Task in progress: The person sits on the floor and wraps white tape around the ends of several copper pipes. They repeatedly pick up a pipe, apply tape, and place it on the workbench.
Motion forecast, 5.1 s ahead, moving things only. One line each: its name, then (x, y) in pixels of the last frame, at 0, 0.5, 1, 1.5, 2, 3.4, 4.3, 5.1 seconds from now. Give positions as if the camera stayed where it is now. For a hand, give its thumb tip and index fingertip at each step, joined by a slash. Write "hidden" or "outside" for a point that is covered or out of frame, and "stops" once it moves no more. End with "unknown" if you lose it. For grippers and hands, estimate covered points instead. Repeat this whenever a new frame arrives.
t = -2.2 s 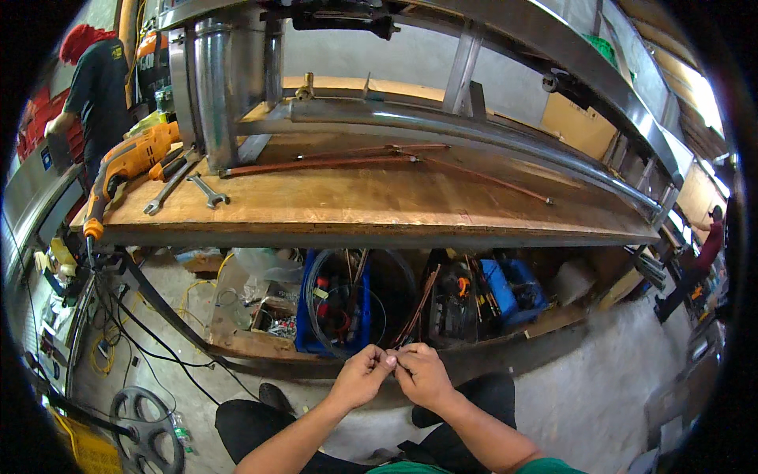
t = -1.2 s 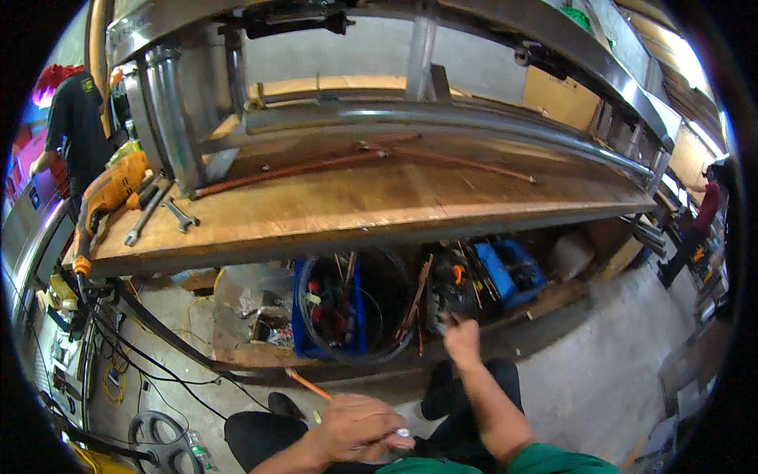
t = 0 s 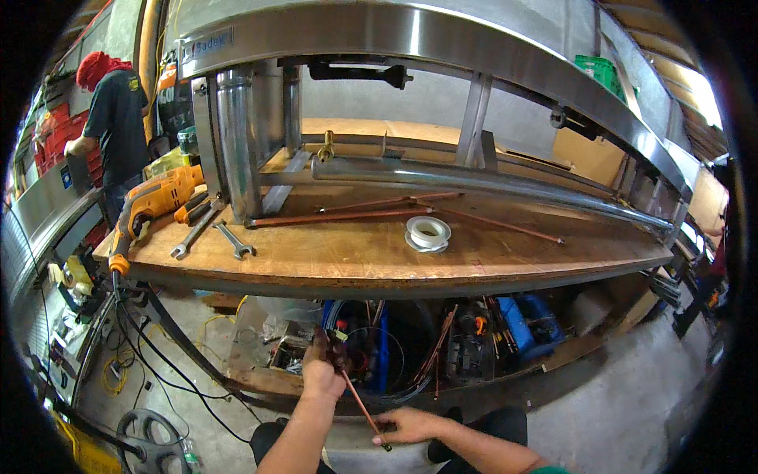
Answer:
thin copper pipe with end nuts: (356, 397) (366, 396) (405, 413) (407, 417) (409, 423) (423, 379) (355, 391) (354, 393)
left hand: (317, 328)/(329, 338) (339, 329)/(345, 338) (405, 358)/(417, 370) (427, 386)/(428, 398) (426, 377)/(430, 387) (364, 397)/(364, 395) (287, 343)/(294, 345) (325, 356)/(330, 349)
right hand: (373, 441)/(376, 428) (376, 443)/(371, 429) (411, 390)/(424, 357) (433, 363)/(445, 346) (431, 355)/(425, 363) (483, 351)/(480, 347) (398, 411)/(397, 412) (386, 429)/(386, 433)

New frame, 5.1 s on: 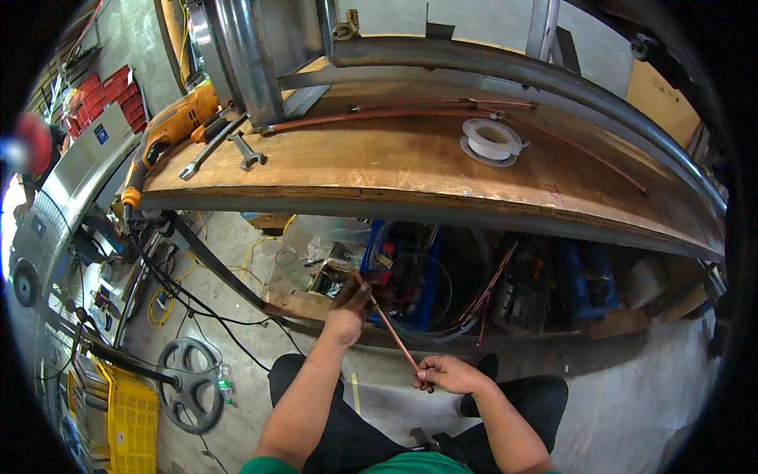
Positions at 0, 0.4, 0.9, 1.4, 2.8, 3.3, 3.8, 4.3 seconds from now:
white tape roll: (491, 141) (491, 141) (491, 141) (491, 141) (417, 386) (432, 355) (444, 368) (444, 367)
thin copper pipe with end nuts: (391, 329) (396, 315) (379, 336) (369, 358) (379, 404) (406, 363) (383, 392) (391, 393)
left hand: (362, 284)/(369, 276) (394, 301)/(398, 298) (345, 282)/(354, 277) (348, 285)/(359, 290) (397, 370)/(442, 366) (434, 381)/(431, 334) (416, 333)/(427, 337) (434, 359)/(433, 362)
right hand: (418, 373)/(418, 377) (412, 367)/(410, 368) (400, 385)/(407, 377) (395, 371)/(398, 351) (438, 399)/(424, 390) (435, 376)/(434, 364) (439, 381)/(451, 376) (436, 378)/(442, 365)

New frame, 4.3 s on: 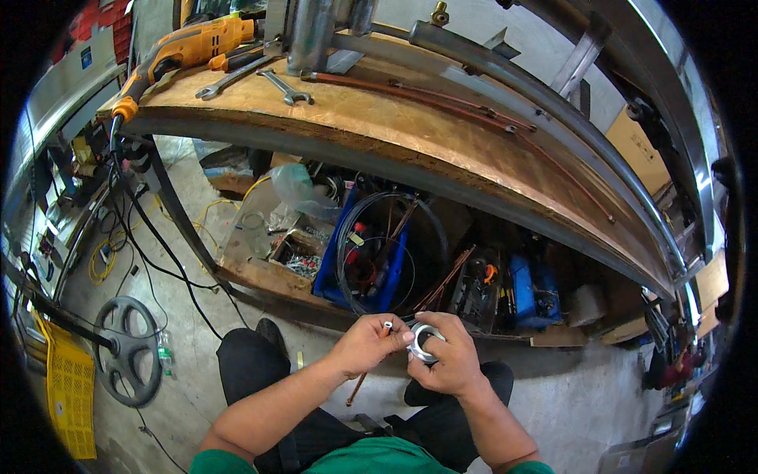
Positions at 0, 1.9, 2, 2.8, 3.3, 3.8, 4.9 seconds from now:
thin copper pipe with end nuts: (366, 370) (353, 390) (353, 391) (360, 381) (361, 384) (368, 387) (365, 350)
left hand: (413, 337)/(409, 341) (411, 338)/(422, 312) (409, 339)/(420, 314) (402, 323)/(406, 332) (402, 323)/(412, 317) (412, 353)/(408, 331) (409, 308)/(415, 311)
right hand: (412, 356)/(421, 343) (420, 343)/(414, 325) (419, 342)/(415, 325) (416, 340)/(415, 333) (412, 339)/(409, 330) (421, 343)/(419, 331) (421, 313)/(417, 300)

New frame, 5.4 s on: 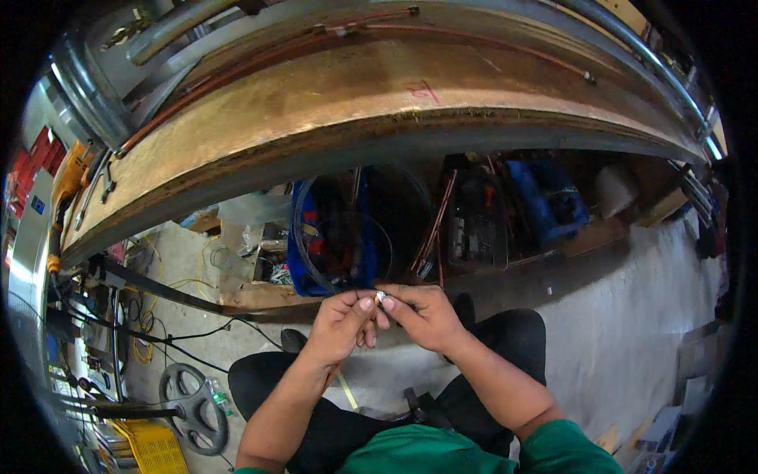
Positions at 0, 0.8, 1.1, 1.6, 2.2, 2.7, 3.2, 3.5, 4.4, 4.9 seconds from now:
thin copper pipe with end nuts: (346, 352) (347, 355) (357, 353) stops

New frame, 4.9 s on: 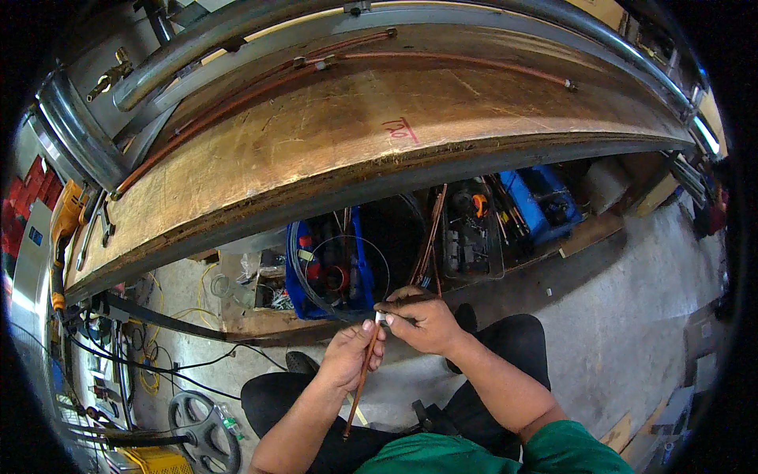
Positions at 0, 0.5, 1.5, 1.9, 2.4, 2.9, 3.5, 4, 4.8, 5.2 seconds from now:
right hand: (390, 321)/(383, 310) (386, 327)/(380, 313) (383, 336)/(375, 317) (385, 331)/(377, 312) (381, 329)/(374, 313) (379, 325)/(373, 311) stops

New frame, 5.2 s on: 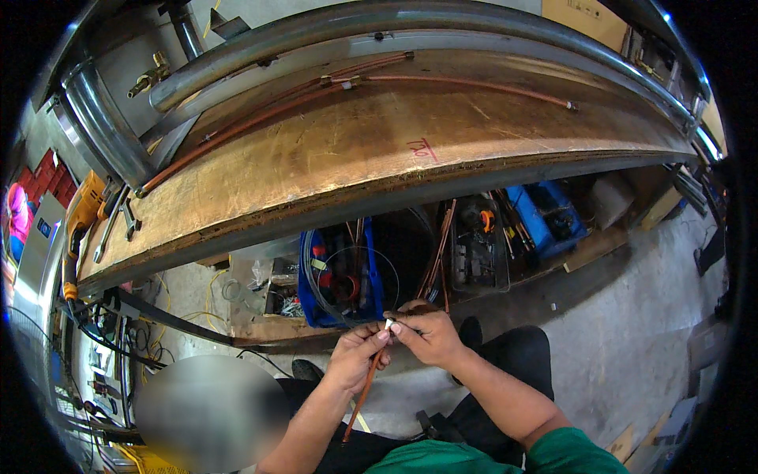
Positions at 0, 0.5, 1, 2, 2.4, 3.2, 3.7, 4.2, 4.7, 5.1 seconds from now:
white tape roll: hidden hidden hidden hidden hidden hidden hidden hidden (398, 115) (347, 114)
thin copper pipe with end nuts: (367, 384) (367, 387) (365, 387) (366, 385) (362, 385) (357, 385) (357, 365) (319, 368) (319, 362) (318, 354)
left hand: (383, 331)/(386, 333) (389, 334)/(393, 337) (378, 329)/(383, 333) (379, 330)/(382, 332) (381, 329)/(381, 328) (380, 321)/(380, 329) (377, 311)/(371, 309) (329, 295)/(327, 296) (317, 307)/(311, 300) (311, 318)/(310, 310)
right hand: (393, 329)/(388, 319) (394, 329)/(388, 321) (391, 330)/(387, 321) (393, 327)/(386, 313) (388, 330)/(383, 316) (388, 331)/(380, 318) (387, 319)/(389, 317) (363, 415)/(362, 408) (385, 137)/(377, 106) (399, 264)/(383, 220)

